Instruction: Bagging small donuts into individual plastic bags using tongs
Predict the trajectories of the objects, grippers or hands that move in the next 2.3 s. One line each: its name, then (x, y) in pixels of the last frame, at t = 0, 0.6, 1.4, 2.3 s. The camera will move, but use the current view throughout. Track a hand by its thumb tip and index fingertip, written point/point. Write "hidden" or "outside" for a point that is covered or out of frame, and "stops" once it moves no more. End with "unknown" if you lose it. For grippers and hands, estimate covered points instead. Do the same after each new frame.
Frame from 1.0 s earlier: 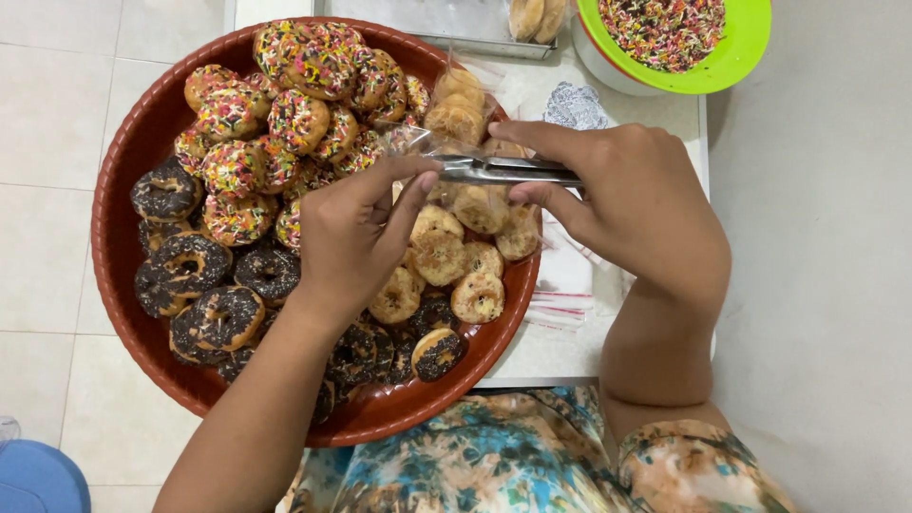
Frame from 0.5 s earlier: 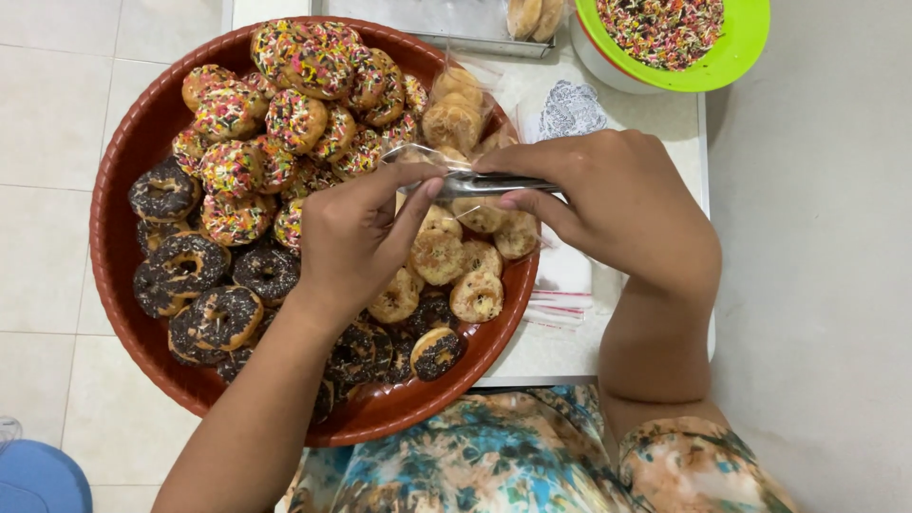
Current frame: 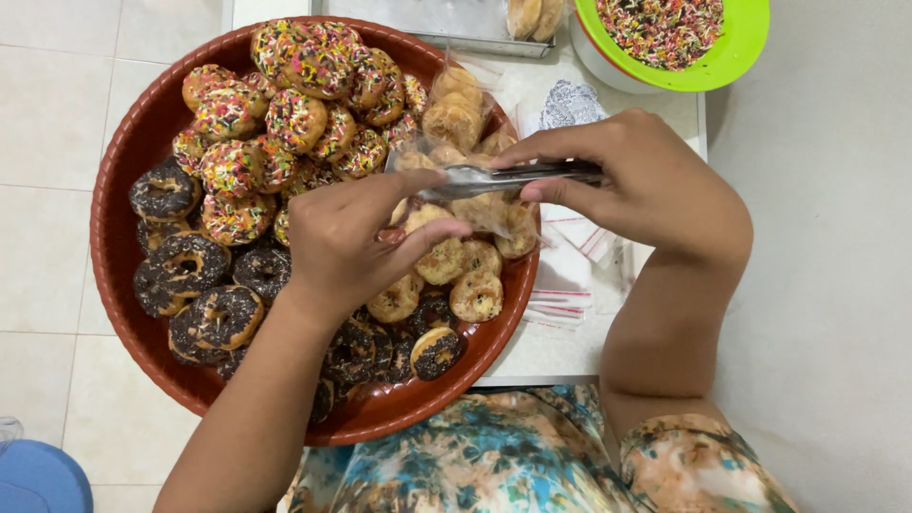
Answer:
metal tongs: (510, 175) (549, 169) (516, 190) (506, 176)
empty clear plastic bag: (453, 188) (488, 173) (470, 187) (469, 175)
left hand: (473, 231)/(438, 183) (441, 201)/(442, 190) (412, 170)/(398, 209) (395, 159)/(394, 209)
right hand: (521, 197)/(491, 170) (565, 194)/(552, 166) (541, 211)/(516, 178) (535, 204)/(510, 184)

